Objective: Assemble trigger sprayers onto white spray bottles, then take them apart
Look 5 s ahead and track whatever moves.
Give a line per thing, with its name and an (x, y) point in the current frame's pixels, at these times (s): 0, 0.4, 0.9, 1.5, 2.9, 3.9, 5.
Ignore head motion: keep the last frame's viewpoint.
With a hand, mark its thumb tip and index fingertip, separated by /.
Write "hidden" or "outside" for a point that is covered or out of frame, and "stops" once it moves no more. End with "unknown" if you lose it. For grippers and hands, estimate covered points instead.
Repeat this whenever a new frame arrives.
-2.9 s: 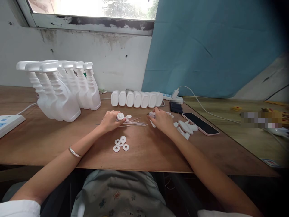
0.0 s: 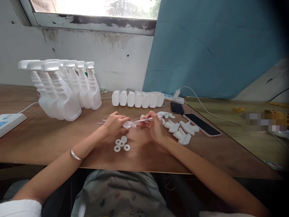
white trigger sprayer head: (128, 124) (127, 120) (126, 116) (127, 114) (163, 129) stops
small screwdriver: (144, 121) (141, 136) (150, 135) (201, 110) (187, 118) (188, 119) (195, 116)
white ring gasket: (127, 125) (129, 129) (130, 134) stops
white trigger sprayer head: (143, 117) (143, 117) (143, 117) (143, 117) (149, 120) (157, 123) (151, 123)
left hand: (128, 126)/(127, 124) (126, 119)/(130, 119) (124, 116)/(129, 112) (130, 115)/(125, 112) (147, 118)/(146, 113) (157, 117)/(156, 114) (147, 122)/(150, 115)
right hand: (150, 113)/(149, 120) (137, 124)/(129, 127) (137, 124)/(128, 128) (191, 113)/(192, 117) (180, 121)/(186, 117) (180, 123)/(186, 118) (189, 116)/(190, 112)

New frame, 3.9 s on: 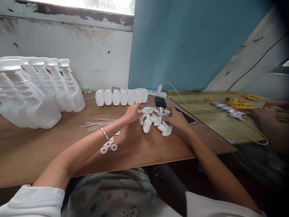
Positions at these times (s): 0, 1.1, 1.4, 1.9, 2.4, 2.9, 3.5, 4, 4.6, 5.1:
small screwdriver: (167, 112) (171, 108) (172, 109) (173, 108) (173, 116) (115, 123) (123, 127) (130, 131) stops
white plastic spray bottle: (62, 95) (62, 95) (62, 95) (62, 95) (62, 95) (62, 95) (59, 87) (59, 86) (89, 84) (110, 107)
white trigger sprayer head: (52, 63) (52, 63) (52, 63) (52, 63) (52, 63) (52, 63) (52, 63) (50, 63) (114, 55) (152, 97)
left hand: (141, 113)/(140, 110) (133, 119)/(135, 112) (138, 116)/(138, 111) (144, 113)/(141, 109) (125, 111)/(122, 108) (103, 127)/(104, 121) (76, 99)/(64, 91) (79, 96)/(68, 99) (89, 98)/(76, 89) (103, 117)/(99, 102)
right hand: (163, 116)/(167, 111) (169, 109)/(170, 105) (170, 109)/(170, 105) (169, 109)/(170, 105) (162, 117)/(164, 113) (136, 130)/(125, 120) (122, 126)/(126, 116) (118, 117)/(122, 114) (117, 105)/(122, 94) (148, 90)/(137, 92)

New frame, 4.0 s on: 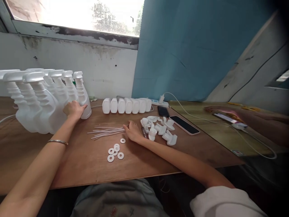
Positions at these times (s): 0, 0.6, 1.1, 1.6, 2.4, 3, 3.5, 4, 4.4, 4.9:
white plastic spray bottle: (73, 95) (102, 95) (121, 116) (116, 111) (99, 105) (86, 104) (100, 104) (101, 105) (97, 107) (97, 107)
white trigger sprayer head: (67, 75) (125, 70) (159, 108) (158, 108) (170, 111) (125, 174) (125, 175) (123, 171) (117, 150) (115, 126)
thin white dip tube: hidden hidden hidden hidden (137, 100) (105, 123) (107, 122) (111, 115) (130, 113) (154, 124)
left hand: (89, 104)/(78, 106) (101, 106)/(90, 98) (112, 125)/(110, 110) (94, 105)/(103, 107) (81, 101)/(85, 103) (89, 105)/(79, 100) (103, 100)/(98, 99) (105, 105)/(99, 100) (101, 101)/(93, 93) (106, 113)/(107, 110)
right hand: (124, 125)/(128, 122) (127, 114)/(130, 104) (156, 101)/(145, 103) (155, 102)/(143, 104) (160, 106)/(154, 103) (118, 163)/(119, 161) (116, 161)/(118, 160) (118, 152)/(117, 154) (120, 137)/(121, 137) (129, 125)/(128, 129)

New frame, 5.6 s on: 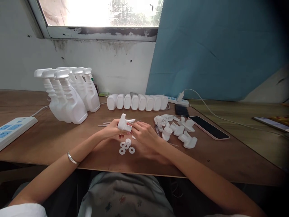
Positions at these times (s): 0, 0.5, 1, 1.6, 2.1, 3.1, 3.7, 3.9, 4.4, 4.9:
small screwdriver: (158, 131) (158, 131) (158, 131) (158, 131) (152, 128) (143, 123) (136, 135) (134, 136) (144, 126) (144, 125)
white trigger sprayer head: (125, 124) (124, 128) (102, 106) (109, 107) (114, 113) (115, 118) (122, 121) (122, 121) stops
white ring gasket: hidden hidden (105, 106) (111, 106) (116, 114) (115, 120) (122, 121) (123, 121) (124, 123) (123, 125)
left hand: (131, 133)/(131, 128) (127, 139)/(127, 139) (101, 101)/(108, 106) (109, 106)/(112, 106) (114, 110)/(117, 112) (119, 115)/(122, 118) (125, 117)/(125, 120) (125, 116)/(125, 121) (126, 117)/(124, 122) (127, 119)/(124, 123)
right hand: (133, 130)/(131, 131) (129, 139)/(132, 144) (148, 111)/(143, 120) (144, 118)/(145, 116) (154, 129)/(151, 127) (150, 125)/(148, 124) (135, 134)/(132, 136) (134, 134)/(129, 136) (136, 125)/(141, 127) (137, 125)/(141, 126)

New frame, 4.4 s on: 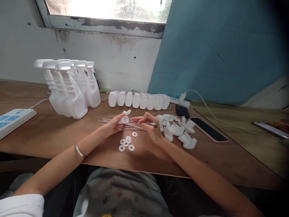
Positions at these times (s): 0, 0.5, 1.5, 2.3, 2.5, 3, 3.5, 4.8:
small screwdriver: (147, 124) (146, 123) hidden (148, 136) stops
white trigger sprayer head: (125, 119) (124, 120) (123, 113) (138, 115) (149, 111) (153, 119) hidden (153, 122)
white ring gasket: (125, 120) (124, 122) (134, 155) stops
white plastic spray bottle: (94, 92) (94, 92) (94, 92) (94, 92) (94, 92) (94, 92) (93, 84) (134, 110)
white trigger sprayer head: (90, 64) (90, 64) (90, 64) (90, 64) (90, 64) (90, 64) (90, 64) (180, 111)
left hand: (127, 114)/(126, 119) (128, 117)/(126, 120) (123, 113)/(125, 111) (132, 113)/(134, 116) (133, 124)/(129, 115) (128, 124)/(126, 121) (101, 95)/(91, 87) (124, 119)/(119, 100)
right hand: (138, 123)/(143, 124) (139, 123)/(143, 124) (144, 125)/(142, 119) (140, 118)/(140, 113) (148, 113)/(151, 112) (152, 118)/(156, 114) (141, 120)/(142, 114) (169, 103)/(155, 102)

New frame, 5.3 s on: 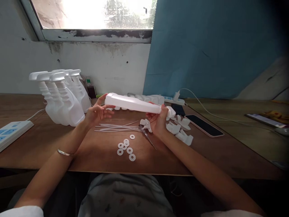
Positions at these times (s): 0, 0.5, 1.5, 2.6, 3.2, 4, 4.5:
white plastic spray bottle: (129, 104) (118, 112) (96, 93) (100, 103) stops
white trigger sprayer head: (169, 112) (166, 120) (150, 169) (139, 168) (133, 150) (120, 123) (103, 120)
thin white dip tube: hidden hidden (158, 88) (137, 102) (142, 104) (131, 117) (123, 127)
left hand: (107, 106)/(111, 98) (101, 104)/(108, 106) (86, 101)/(92, 101) (105, 103)/(98, 101) (105, 99)/(101, 95) (128, 124)/(130, 121) (110, 116)/(114, 118)
right hand: (163, 105)/(151, 104) (153, 116)/(145, 109) (137, 143)/(144, 146) (131, 144)/(136, 145) (132, 132)/(136, 135) (132, 126)/(134, 131) (132, 127)/(132, 131)

